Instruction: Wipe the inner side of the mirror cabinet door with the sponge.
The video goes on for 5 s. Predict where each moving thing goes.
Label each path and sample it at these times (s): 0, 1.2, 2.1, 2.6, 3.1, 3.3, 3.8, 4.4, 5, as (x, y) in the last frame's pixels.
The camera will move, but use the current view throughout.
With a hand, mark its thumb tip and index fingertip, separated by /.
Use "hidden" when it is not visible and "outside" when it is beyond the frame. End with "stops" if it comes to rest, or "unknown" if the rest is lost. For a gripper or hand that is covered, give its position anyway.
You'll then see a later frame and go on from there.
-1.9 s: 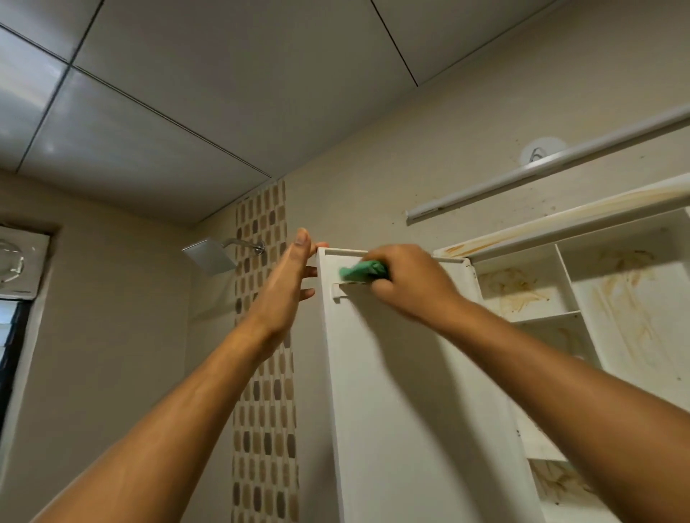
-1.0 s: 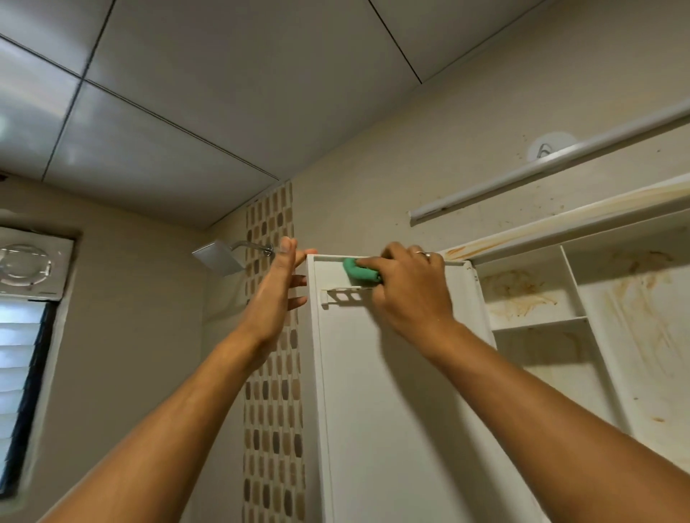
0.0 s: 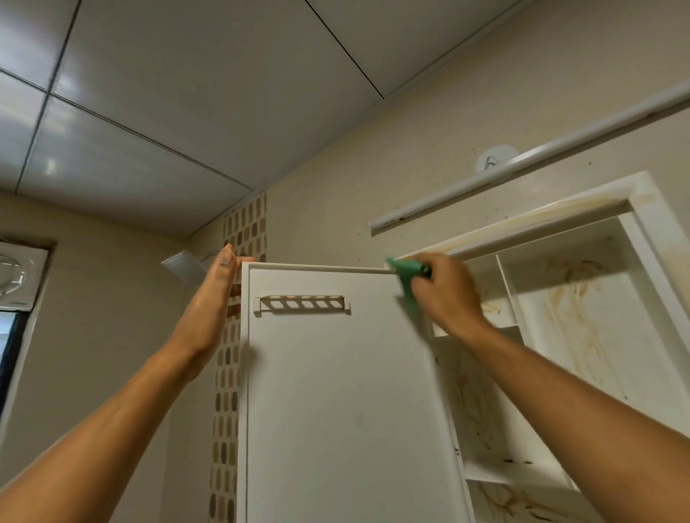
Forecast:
green sponge cloth: (408, 275) (269, 276) (243, 276) (247, 370) (274, 347) (308, 240) (245, 272) (240, 357) outside
white cabinet door: (345, 415) (351, 413) (354, 430) (353, 433) (356, 431) (357, 421) (354, 426) stops
left hand: (229, 250)/(262, 257) (228, 255)/(257, 253) (138, 298)/(167, 304) (151, 296)/(183, 298) (201, 282)/(240, 291) (198, 286)/(234, 290) (137, 296)/(178, 303) (140, 311)/(174, 315) (161, 334)/(206, 339)
right hand: (420, 278)/(405, 261) (287, 285)/(266, 270) (259, 284)/(246, 263) (246, 413)/(228, 402) (281, 329)/(265, 313) (318, 230)/(314, 209) (252, 299)/(242, 267) (254, 376)/(238, 378) outside

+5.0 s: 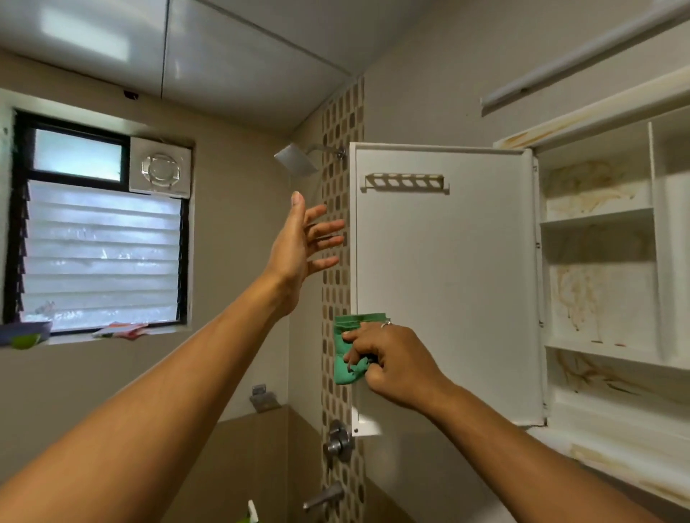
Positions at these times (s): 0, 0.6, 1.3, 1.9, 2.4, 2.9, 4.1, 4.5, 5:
green sponge cloth: (350, 346) (393, 336) (366, 300) (376, 410) (366, 400) (372, 425) (369, 432) (394, 416) (361, 422)
left hand: (297, 195)/(325, 206) (330, 219)/(353, 229) (320, 251)/(330, 251) (355, 287)/(338, 287) (355, 317)/(342, 318) (359, 327)/(345, 329) (360, 328)/(341, 339) (359, 329)/(342, 346) (357, 329)/(342, 347)
right hand: (371, 370)/(349, 364) (408, 330)/(395, 319) (375, 315)/(364, 291) (389, 415)/(371, 407) (369, 415)/(365, 389) (377, 432)/(368, 414) (373, 464)/(369, 416) (403, 415)/(390, 395) (363, 430)/(356, 404)

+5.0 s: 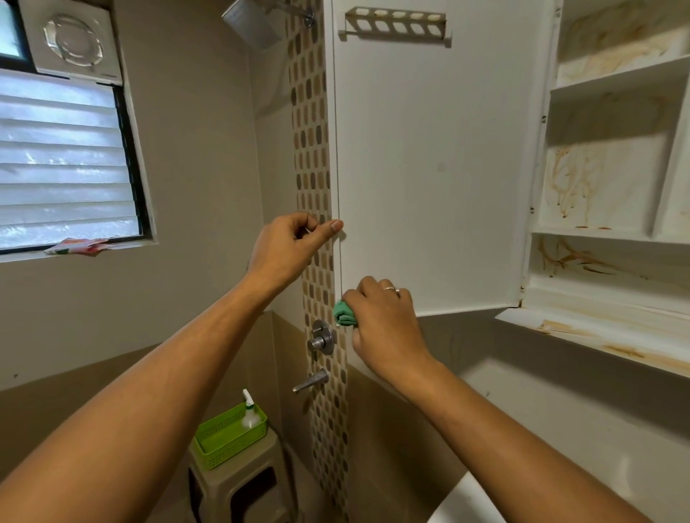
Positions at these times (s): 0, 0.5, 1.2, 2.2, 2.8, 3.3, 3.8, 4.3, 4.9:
green sponge cloth: (345, 313) (389, 335) (497, 314) (449, 286) (462, 225) (494, 126) (477, 66) (382, 93) outside
white cabinet door: (437, 156) (437, 156) (438, 157) (439, 155) (451, 158) (451, 158) (448, 150) (448, 137) (443, 119)
left hand: (339, 218)/(323, 241) (339, 222)/(323, 231) (338, 226)/(322, 231) (348, 222)/(342, 219) (446, 200)/(448, 175) (448, 129)/(424, 126) outside outside outside
right hand: (348, 320)/(340, 296) (387, 344)/(380, 315) (504, 324)/(493, 311) (456, 273)/(447, 264) (472, 189)/(468, 183) (507, 138)/(512, 113) (490, 102)/(487, 61) (385, 128)/(374, 79) outside

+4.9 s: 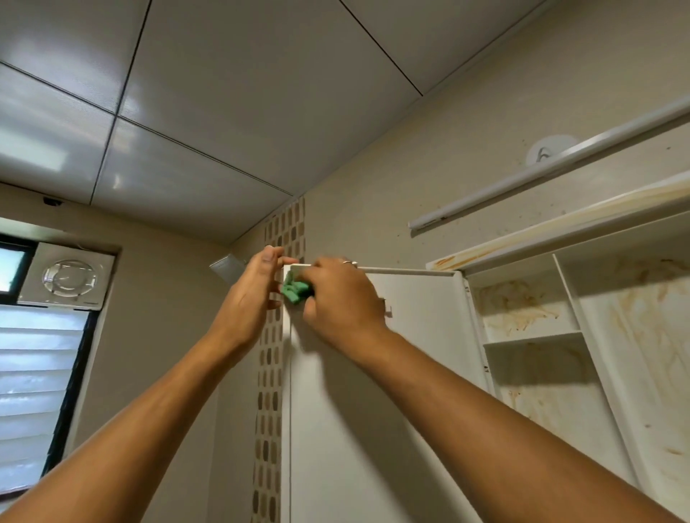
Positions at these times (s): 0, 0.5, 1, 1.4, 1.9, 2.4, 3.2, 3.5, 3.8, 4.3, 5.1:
green sponge cloth: (295, 289) (367, 279) (323, 284) (392, 315) (358, 324) (312, 322) (314, 323) (321, 319) (369, 319) (394, 294) (350, 286)
white cabinet door: (388, 415) (383, 416) (385, 418) (382, 418) (369, 413) (346, 406) (330, 416) (327, 417) (320, 417) (321, 417) (328, 422)
left hand: (270, 245)/(297, 254) (270, 251)/(297, 261) (273, 249)/(298, 261) (276, 252)/(299, 265) (274, 250)/(298, 264) (265, 255)/(287, 253) (257, 258)/(286, 252) (256, 258)/(285, 250) (257, 256)/(285, 255) (251, 255)/(277, 245) (250, 249)/(289, 256)
right hand: (312, 287)/(307, 281) (379, 283)/(375, 285) (334, 286)/(332, 289) (407, 347)/(402, 314) (374, 341)/(369, 311) (323, 329)/(316, 305) (328, 340)/(316, 312) (330, 335)/(321, 313) (382, 337)/(370, 311) (409, 291)/(384, 268) (355, 286)/(354, 287)

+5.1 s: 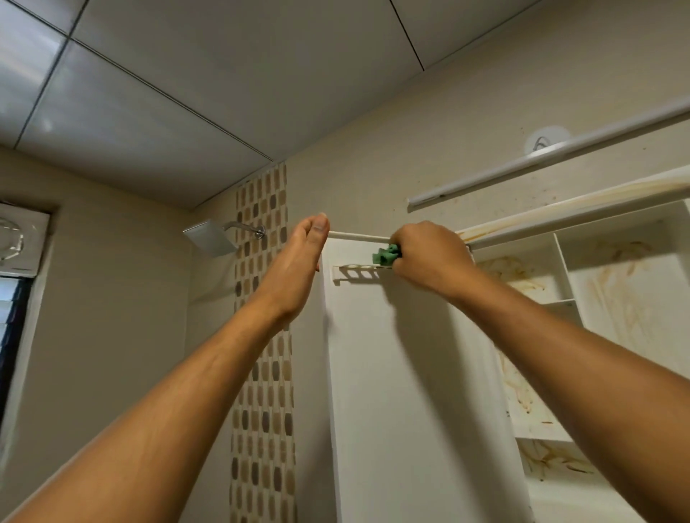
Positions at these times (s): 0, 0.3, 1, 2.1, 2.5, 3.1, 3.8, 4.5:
green sponge cloth: (387, 256) (394, 265) (438, 267) (337, 299) (350, 305) (428, 305) (364, 359) (471, 405)
left hand: (325, 211)/(332, 222) (326, 214)/(338, 225) (325, 234)/(317, 213) (326, 229)/(320, 219) (328, 229)/(320, 218) (336, 234)/(300, 212) (349, 277)/(320, 240) (364, 349)/(334, 289)
right hand: (394, 255)/(390, 256) (420, 286)/(399, 271) (452, 285)/(440, 250) (336, 323)/(347, 275) (350, 327)/(352, 284) (442, 326)/(430, 283) (341, 389)/(340, 336) (467, 434)/(470, 385)

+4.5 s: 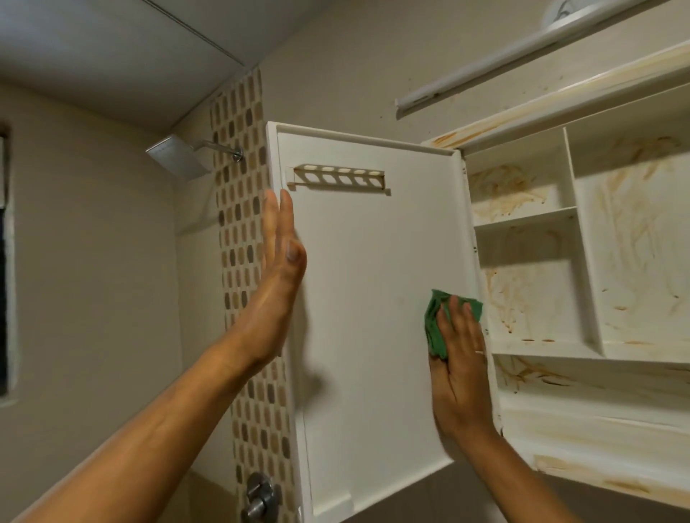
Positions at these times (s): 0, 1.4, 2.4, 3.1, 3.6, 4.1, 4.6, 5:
green sponge cloth: (447, 321) (333, 408) (340, 461) (473, 436) (363, 495) (409, 474) (421, 438) (362, 497)
white cabinet door: (383, 297) (394, 298) (391, 307) (394, 307) (393, 310) stops
left hand: (299, 246)/(283, 189) (317, 336)/(298, 260) (325, 390)/(305, 299) (354, 442)/(313, 351) (350, 445)/(314, 350) (345, 455)/(321, 351) (332, 458)/(310, 353) (342, 449)/(312, 348)
right hand: (441, 350)/(448, 301) (314, 449)/(313, 389) (328, 506)/(328, 434) (493, 464)/(477, 443) outside/(366, 502) (427, 498)/(413, 478) (445, 466)/(421, 421) (376, 520)/(352, 484)

